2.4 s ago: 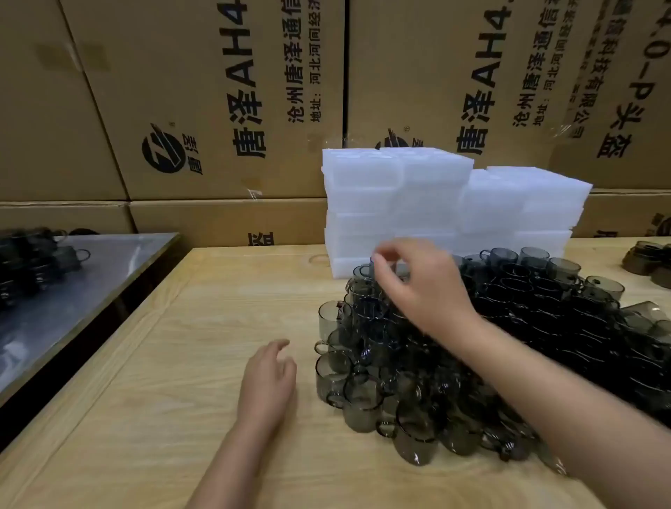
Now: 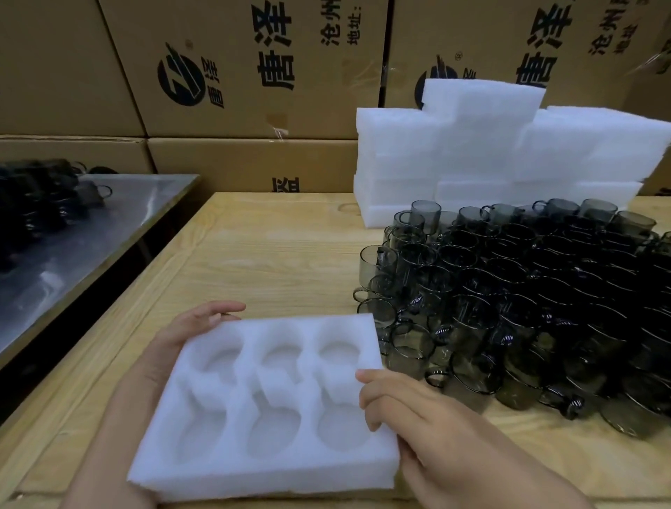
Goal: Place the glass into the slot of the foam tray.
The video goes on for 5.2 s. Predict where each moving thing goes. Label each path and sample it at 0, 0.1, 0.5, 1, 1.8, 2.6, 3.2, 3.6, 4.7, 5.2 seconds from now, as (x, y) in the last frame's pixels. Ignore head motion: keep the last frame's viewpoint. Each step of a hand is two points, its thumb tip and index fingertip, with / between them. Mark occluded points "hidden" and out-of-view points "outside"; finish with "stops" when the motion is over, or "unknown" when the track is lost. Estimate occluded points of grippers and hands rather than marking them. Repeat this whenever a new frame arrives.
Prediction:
white six-slot foam tray: (270, 404) (276, 401) (282, 388) (289, 393) (288, 395) (287, 395) (287, 394) (289, 396) stops
smoky glass mug: (471, 321) (471, 321) (471, 321) (452, 303) (347, 323) hidden hidden (347, 340) stops
smoky glass mug: hidden hidden hidden hidden hidden (463, 324) (463, 324) (465, 330) (287, 332) (296, 351)
right hand: (409, 427)/(371, 422) (401, 427)/(370, 421) (399, 421)/(367, 417) (411, 292)/(423, 276) (369, 324)/(367, 329) (294, 344)/(307, 287) (294, 359)/(312, 295) (445, 326)/(477, 316) (288, 333)/(301, 335) (264, 305)/(270, 266)

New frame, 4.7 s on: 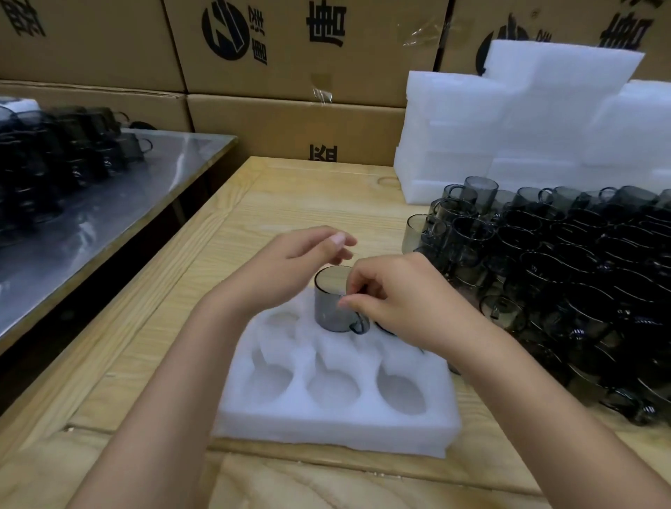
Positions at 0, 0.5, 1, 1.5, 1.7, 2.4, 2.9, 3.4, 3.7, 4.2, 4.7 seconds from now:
white six-slot foam tray: (338, 373) (338, 373) (338, 373) (338, 373) (338, 373) (338, 373) (325, 366) (326, 365) (326, 365) (326, 365) (332, 362)
smoky glass mug: (339, 299) (341, 320) (338, 315) (335, 309) stops
smoky glass mug: (418, 233) (418, 233) (418, 233) (418, 233) (411, 234) (277, 296) (276, 300) (276, 313) (276, 309) (277, 303) (277, 303)
left hand: (338, 237)/(358, 245) (370, 309)/(381, 276) (364, 307)/(374, 276) (279, 257)/(288, 242) (267, 256)/(285, 243) (246, 239)/(291, 245) (269, 288)/(296, 267) (271, 239)/(286, 207) (309, 280)/(332, 264) (269, 272)/(283, 242) (272, 296)/(293, 268)
right hand: (337, 301)/(352, 304) (314, 269)/(318, 229) (318, 278)/(317, 252) (425, 237)/(434, 224) (413, 231)/(415, 235) (256, 253)/(284, 262) (264, 241)/(297, 269) (242, 270)/(241, 254) (251, 314)/(235, 259) (267, 266)/(257, 261) (477, 388)/(493, 362)

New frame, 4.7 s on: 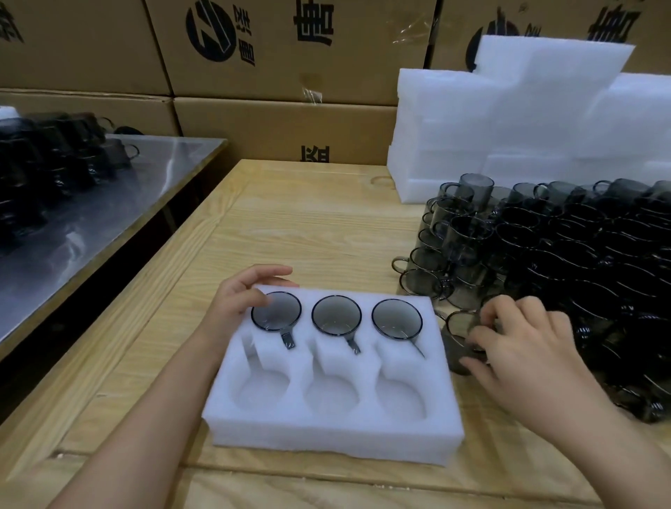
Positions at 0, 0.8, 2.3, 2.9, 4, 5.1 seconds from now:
smoky glass mug: (467, 341) (414, 380) (411, 383) hidden (411, 390) (411, 390)
smoky glass mug: (538, 379) (538, 379) (538, 379) (538, 379) (508, 403) (338, 360)
left hand: (269, 305)/(290, 274) (266, 304)/(283, 271) (267, 293)/(287, 277) (493, 385)/(476, 298) (268, 261)/(280, 247) (264, 296)/(292, 279)
right hand: (483, 390)/(498, 364) (404, 399)/(421, 410) (399, 402)/(413, 405) (382, 370)/(379, 293) (493, 416)/(507, 420) (291, 390)/(298, 323)

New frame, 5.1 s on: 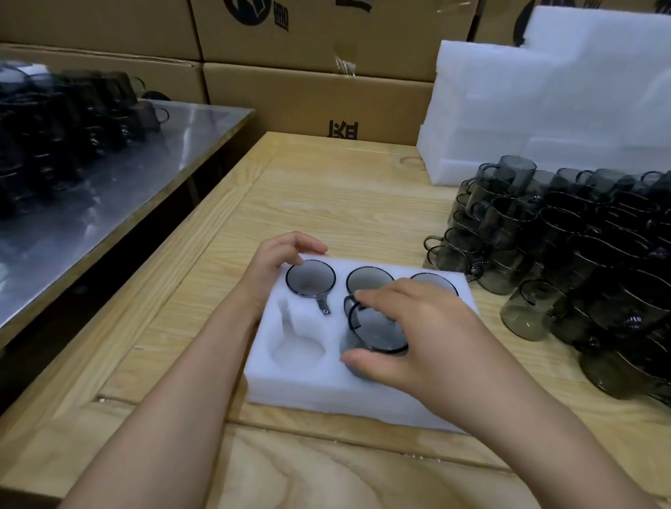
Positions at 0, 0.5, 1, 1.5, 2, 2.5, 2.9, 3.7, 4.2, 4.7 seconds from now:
white six-slot foam tray: (362, 341) (366, 338) (371, 336) (373, 341) (376, 344) (403, 332) (418, 320) stops
smoky glass mug: (376, 331) (391, 329) (406, 327) (421, 326) stops
smoky glass mug: (459, 250) (459, 250) (459, 250) (460, 249) (435, 255) (375, 256) (333, 305) (332, 309) (296, 206) (265, 120)
right hand: (334, 354)/(338, 291) (263, 306)/(277, 233) (266, 333)/(276, 273) (445, 241)/(476, 261) (423, 247)/(433, 248) (400, 271)/(406, 271) (359, 313)/(360, 310) (345, 293)/(341, 272) (310, 319)/(301, 256) (478, 282)/(456, 266)

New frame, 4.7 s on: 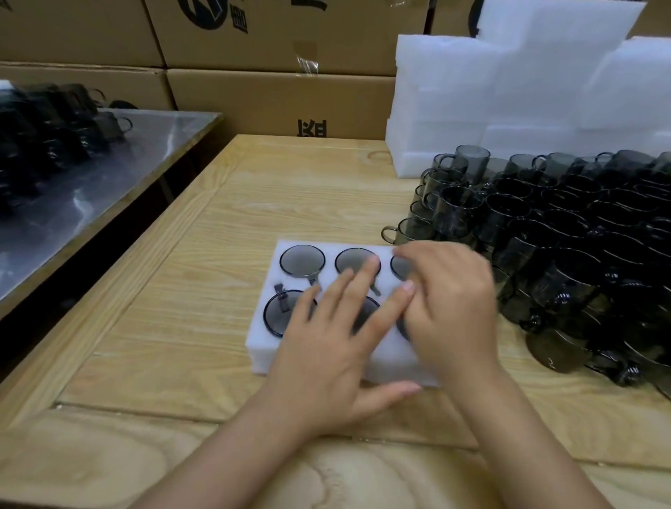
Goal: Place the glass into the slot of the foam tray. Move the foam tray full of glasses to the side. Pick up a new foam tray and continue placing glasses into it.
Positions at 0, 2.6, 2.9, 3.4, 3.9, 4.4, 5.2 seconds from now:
white six-slot foam tray: (445, 63) hidden (247, 213) (275, 274) (326, 297) (373, 320) (377, 333)

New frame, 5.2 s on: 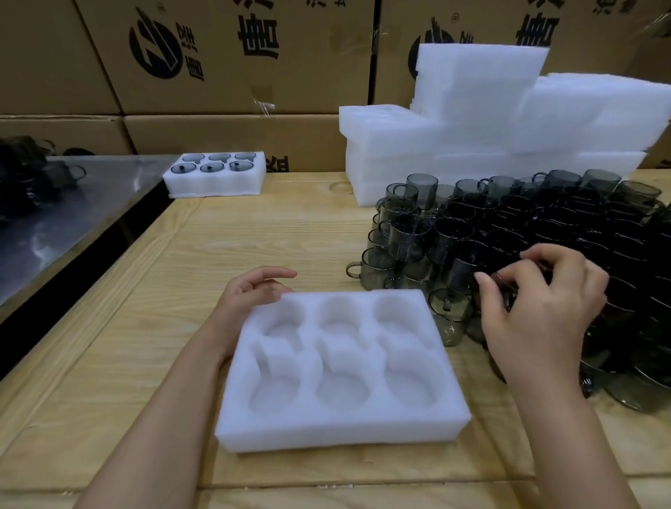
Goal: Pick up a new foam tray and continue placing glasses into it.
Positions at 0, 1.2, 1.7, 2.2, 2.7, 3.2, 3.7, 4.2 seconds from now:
smoky glass mug: (505, 294) (394, 304) (396, 307) stops
smoky glass mug: (462, 267) (462, 267) (462, 267) (464, 266) (430, 269) (348, 297) (341, 301) hidden
left hand: (278, 300)/(294, 276) (281, 296)/(291, 279) (282, 297)/(294, 278) (283, 295)/(294, 275) (281, 297)/(294, 274) (280, 298)/(294, 274) (282, 296)/(294, 274) (372, 290)/(387, 273)
right hand: (484, 273)/(499, 283) (380, 318)/(402, 319) (335, 295)/(334, 267) (447, 255)/(486, 247) (415, 256)/(428, 271) (320, 270)/(359, 291) (304, 289)/(337, 261) (320, 311)/(311, 286)

